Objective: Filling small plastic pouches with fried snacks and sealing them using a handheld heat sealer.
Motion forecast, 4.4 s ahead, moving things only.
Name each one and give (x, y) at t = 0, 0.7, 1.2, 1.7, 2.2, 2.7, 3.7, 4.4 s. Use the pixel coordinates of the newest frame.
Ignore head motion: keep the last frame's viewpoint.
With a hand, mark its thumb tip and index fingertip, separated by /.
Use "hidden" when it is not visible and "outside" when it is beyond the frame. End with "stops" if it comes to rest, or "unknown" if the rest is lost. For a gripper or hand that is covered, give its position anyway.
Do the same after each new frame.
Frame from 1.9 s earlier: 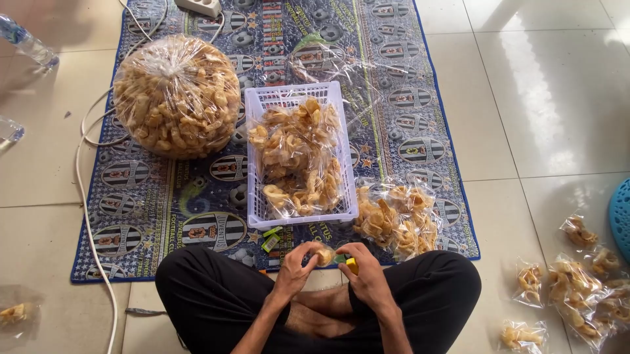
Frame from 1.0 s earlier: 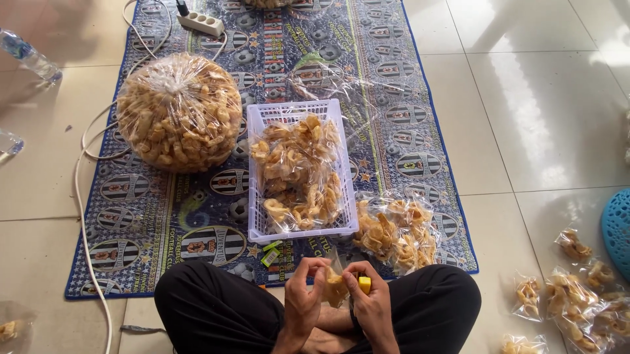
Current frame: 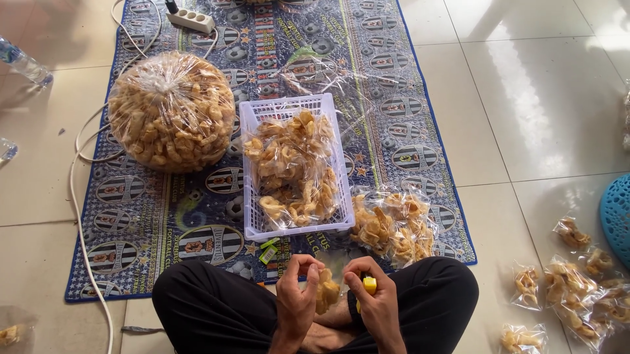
small clear snack pouch: (329, 286) (331, 294) (331, 294) (333, 297) (330, 300) (337, 307) (336, 296) (336, 302)
left hand: (314, 265)/(319, 268) (324, 262)/(332, 267) (316, 262)/(325, 257) (326, 266)/(328, 265) (322, 268)/(323, 263) (323, 270)/(329, 272) (339, 279)/(330, 255) (332, 276)/(332, 278)

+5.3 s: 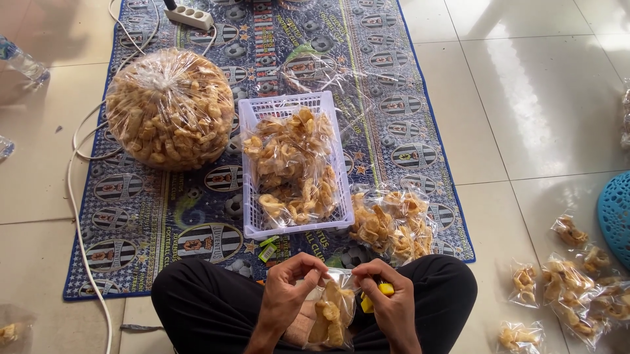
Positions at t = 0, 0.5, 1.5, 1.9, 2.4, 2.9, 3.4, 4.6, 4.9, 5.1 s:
yellow handheld heat sealer: (380, 292) (381, 298) (367, 288) (367, 286) (374, 291) (387, 297) (362, 306) (355, 290) stops
small clear snack pouch: (332, 309) (331, 296) (328, 293) (330, 289) (325, 285) (316, 275) (321, 275) (324, 283) stops
left hand: (320, 268)/(327, 272) (323, 268)/(324, 265) (323, 270)/(325, 266) (337, 272)/(336, 270) (327, 266)/(326, 269) (311, 258)/(312, 259) (321, 261)/(321, 261) (337, 275)/(336, 275) stops
right hand: (359, 274)/(352, 275) (361, 275)/(354, 277) (339, 273)/(340, 277) (340, 273)/(341, 275) (347, 275)/(349, 281) (377, 260)/(375, 266) (376, 268)/(351, 274) (342, 299)/(342, 265) (341, 298)/(338, 267) (338, 298)/(338, 268)

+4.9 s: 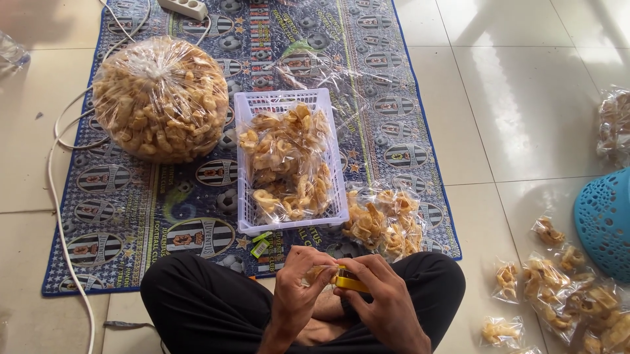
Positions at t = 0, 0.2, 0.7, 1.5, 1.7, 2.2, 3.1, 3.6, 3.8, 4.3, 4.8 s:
yellow handheld heat sealer: (351, 281) (351, 280) (350, 278) (366, 286) (353, 295) (346, 298) (343, 299) (356, 287) (362, 271) (367, 267) (367, 265)
small clear snack pouch: (321, 274) (320, 273) (319, 274) (334, 261) (348, 245) (371, 219) (365, 220) stops
small clear snack pouch: (268, 205) (268, 205) (268, 205) (268, 205) (268, 205) (268, 205) (277, 202) (305, 228) (319, 244) (320, 252) (331, 264)
left hand: (336, 268)/(336, 268) (335, 268)/(335, 268) (335, 268)/(334, 268) (329, 241)/(330, 243) (346, 226)/(345, 224) (388, 216)/(378, 199) (273, 206)/(273, 205) (292, 226)/(291, 228) (305, 240)/(302, 243) (306, 246)/(305, 251) (314, 256)/(313, 259)
right hand: (338, 290)/(336, 260) (336, 290)/(336, 261) (339, 285)/(339, 261) (381, 264)/(365, 260) (367, 274)/(353, 272) (354, 273)/(338, 275) (347, 276)/(334, 278) (337, 275)/(334, 273) (340, 259)/(342, 247) (352, 252)/(350, 258) (351, 249)/(345, 253)

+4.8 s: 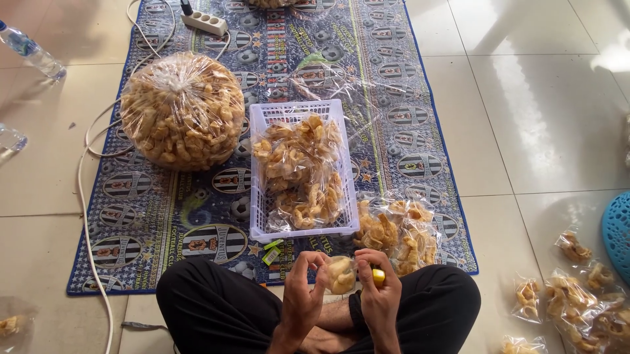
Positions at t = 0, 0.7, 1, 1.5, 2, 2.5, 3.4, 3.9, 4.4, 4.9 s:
yellow handheld heat sealer: (377, 277) (375, 277) (376, 280) (362, 288) (366, 289) (365, 289) (375, 296) (378, 297) (367, 289) (368, 288)
small clear snack pouch: (341, 274) (342, 286) (339, 286) (331, 280) (333, 278) (335, 290) (343, 306) (345, 299) (339, 293) (338, 292)
left hand: (324, 266)/(323, 269) (328, 267)/(325, 263) (332, 264)/(342, 264) (319, 258)/(331, 262) (315, 256)/(331, 262) (325, 263)/(338, 270) (326, 272)/(333, 278) (333, 274)/(336, 274) (332, 280)/(335, 277) (341, 276)/(339, 280)
right hand: (361, 260)/(355, 263) (359, 260)/(351, 266) (361, 261)/(352, 263) (340, 276)/(339, 278) (353, 273)/(349, 282) (345, 274)/(344, 265) (359, 274)/(357, 281) (364, 271)/(359, 273) (345, 278)/(344, 273) (344, 275)/(345, 279)

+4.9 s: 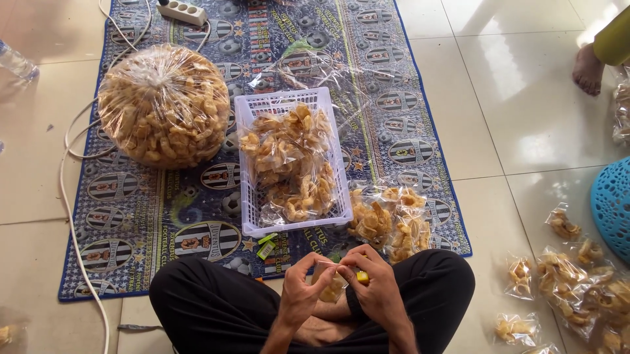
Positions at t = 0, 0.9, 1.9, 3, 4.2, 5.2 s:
yellow handheld heat sealer: (362, 277) (368, 295) (349, 284) (351, 280) (356, 286) (352, 287)
small clear snack pouch: (332, 283) (308, 277) (308, 282) (319, 279) (384, 217) (372, 213)
left hand: (335, 267)/(333, 272) (310, 258)/(311, 266) (324, 271)/(323, 270) (334, 273)/(334, 273) (378, 197)/(376, 197) (268, 188)/(265, 182)
right hand: (338, 266)/(339, 270) (380, 258)/(356, 264) (332, 295)/(335, 261) (334, 286)/(338, 267) (358, 266)/(352, 259) (354, 269)/(349, 261)

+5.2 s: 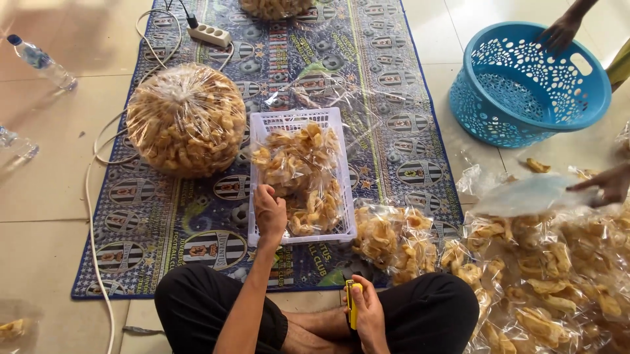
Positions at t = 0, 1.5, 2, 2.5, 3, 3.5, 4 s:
yellow handheld heat sealer: (352, 304) (360, 271) (367, 277) (368, 281) (365, 284) (365, 287) (375, 289)
small clear snack pouch: (286, 206) (326, 265) (330, 274) (332, 285) (328, 287) (327, 303) (341, 290)
left hand: (276, 200)/(273, 194) (314, 256)/(312, 254) (315, 259)/(319, 254) (315, 260)/(320, 260) (316, 264)/(313, 266) (310, 270)/(311, 270) (317, 271)/(318, 250)
right hand: (355, 285)/(351, 277) (338, 259)/(338, 260) (354, 259)/(350, 262) (354, 261)/(352, 266) (345, 267)/(346, 267) (343, 272)/(343, 270) (358, 270)/(357, 269)

